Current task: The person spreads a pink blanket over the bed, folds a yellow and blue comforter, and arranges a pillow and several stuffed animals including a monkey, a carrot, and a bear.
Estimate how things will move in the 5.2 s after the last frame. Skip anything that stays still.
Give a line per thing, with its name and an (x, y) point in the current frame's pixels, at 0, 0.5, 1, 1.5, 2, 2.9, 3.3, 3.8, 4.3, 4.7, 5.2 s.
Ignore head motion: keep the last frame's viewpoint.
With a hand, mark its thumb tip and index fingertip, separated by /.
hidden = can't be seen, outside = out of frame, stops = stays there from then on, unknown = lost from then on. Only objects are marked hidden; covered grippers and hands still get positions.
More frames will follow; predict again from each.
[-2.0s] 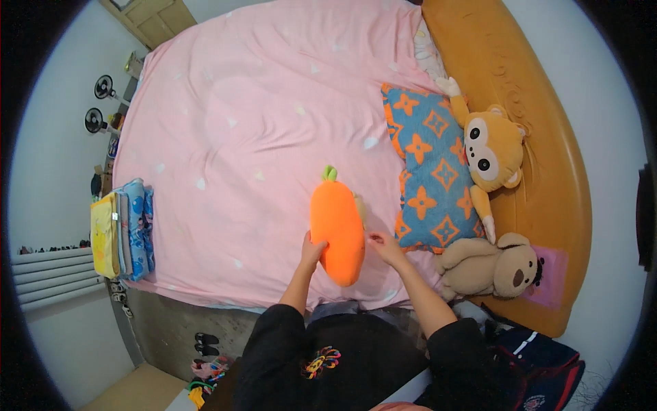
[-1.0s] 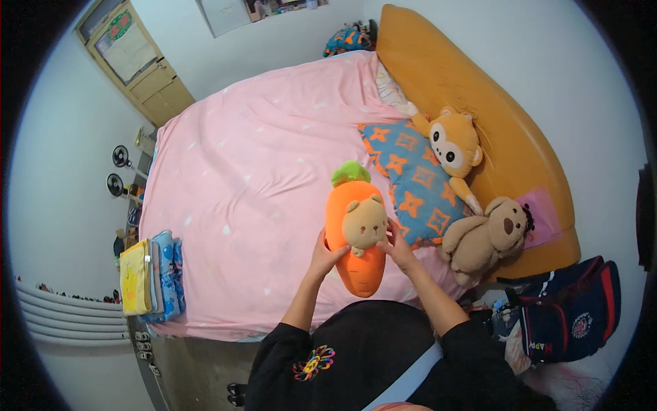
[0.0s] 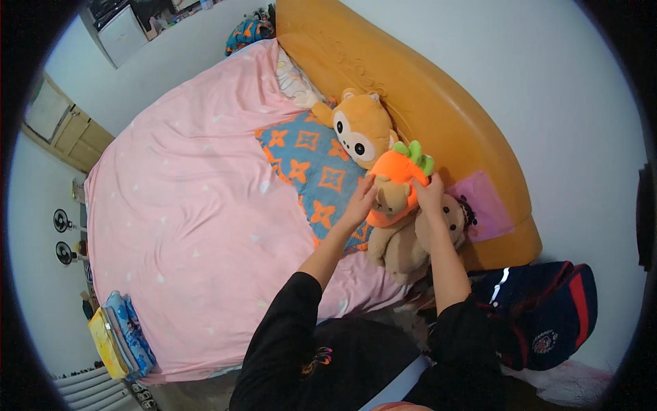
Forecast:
pink blanket: (205, 218) (205, 218) (205, 218) (205, 218) (205, 218) (224, 251) (226, 250) (223, 256) stops
left hand: (374, 186)/(373, 176) (392, 198)/(382, 174) (342, 244)/(328, 228) (268, 296)/(252, 285) (263, 328)/(250, 321) (257, 345)/(243, 336) (258, 344)/(244, 336) (241, 352)/(228, 354) (245, 357)/(248, 360) (234, 357)/(230, 359) (237, 343)/(235, 344)
right hand: (412, 181)/(420, 173) (424, 180)/(432, 175) (372, 195)/(390, 174) (279, 277)/(280, 253) (273, 316)/(270, 296) (263, 325)/(262, 321) (245, 313)/(246, 310) (275, 362)/(272, 361) (265, 331)/(251, 321) (254, 338)/(246, 330) (249, 336)/(244, 333)

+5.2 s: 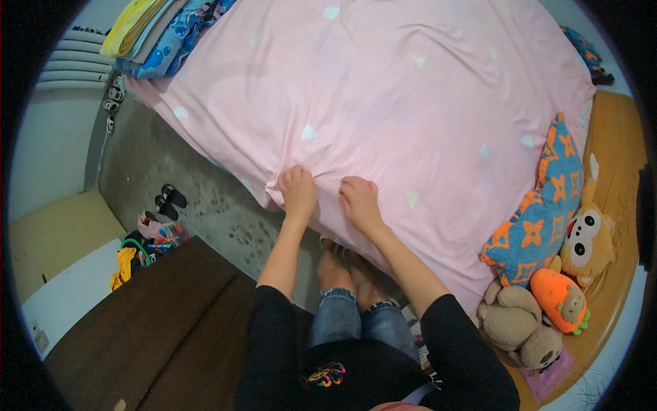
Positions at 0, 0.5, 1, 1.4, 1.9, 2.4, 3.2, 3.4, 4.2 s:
left hand: (313, 181)/(308, 178) (347, 184)/(354, 164) (330, 182)/(343, 162) (313, 160)/(321, 135) (289, 136)/(288, 112) (284, 130)/(282, 126) (280, 136)/(263, 109) (281, 139)/(262, 113) (282, 143)/(263, 117)
right hand: (343, 197)/(343, 187) (349, 217)/(355, 194) (381, 347)/(384, 340) (368, 333)/(371, 330) (326, 153)/(348, 138) (379, 157)/(400, 140) (405, 141)/(427, 128) (425, 107)/(447, 108) (424, 82)/(447, 80)

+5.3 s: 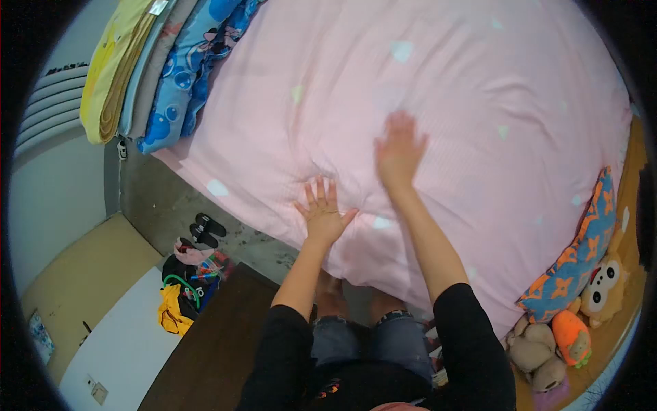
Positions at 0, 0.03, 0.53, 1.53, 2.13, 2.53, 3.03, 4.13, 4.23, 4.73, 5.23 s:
pink blanket: (441, 123) (441, 124) (434, 114) (434, 114) (417, 123) (426, 123) (423, 134) (441, 95) (435, 90) (412, 69) (396, 61)
right hand: (380, 142)/(392, 117) (364, 150)/(371, 125) (371, 176)/(384, 151) (378, 175)/(393, 149) unknown

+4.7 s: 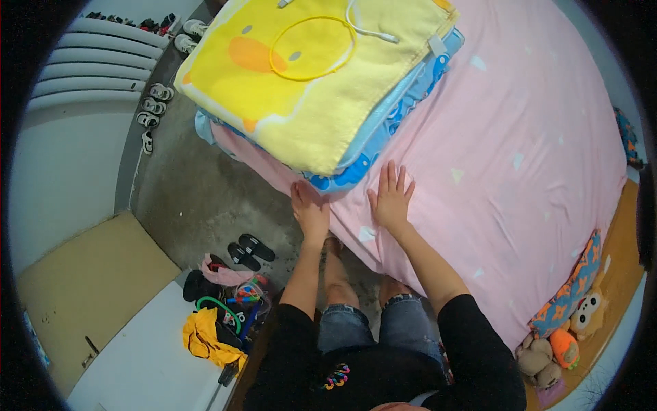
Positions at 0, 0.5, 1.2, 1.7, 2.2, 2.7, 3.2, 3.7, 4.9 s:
pink blanket: (518, 175) (520, 174) (515, 170) (523, 144) stops
stack of folded yellow and blue blankets: (323, 72) (323, 72) (323, 72) (323, 72) (318, 61) (325, 71) (320, 77) (355, 82) (466, 212)
left hand: (326, 194)/(308, 180) (295, 175)/(289, 177) (267, 164)/(267, 164) (225, 123)/(211, 104) (286, 110)/(288, 69) (243, 20)/(253, 34) (261, 37)/(268, 47) (302, 36)/(309, 45) (438, 142)/(438, 130)
right hand: (370, 192)/(388, 166) (333, 208)/(362, 184) (313, 214)/(322, 183) (383, 177)/(385, 171) (390, 112)/(407, 107) (411, 103)/(402, 102) (416, 100)/(406, 100) (468, 147)/(455, 140) (502, 280)/(493, 268)

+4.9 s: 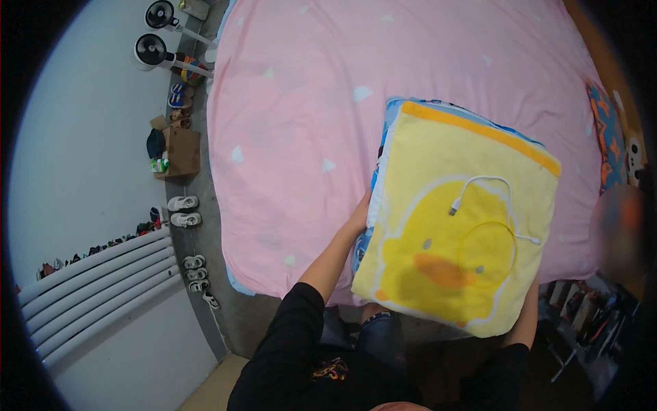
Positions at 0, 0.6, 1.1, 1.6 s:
pink blanket: (380, 87) (380, 87) (376, 114) (367, 128)
left hand: (384, 198)/(382, 182) (338, 233)/(326, 211) (290, 259)/(280, 236) (242, 256)/(228, 250)
right hand: (533, 236)/(520, 230) (408, 249)/(429, 206) (322, 236)/(343, 215) (271, 273)/(277, 248)

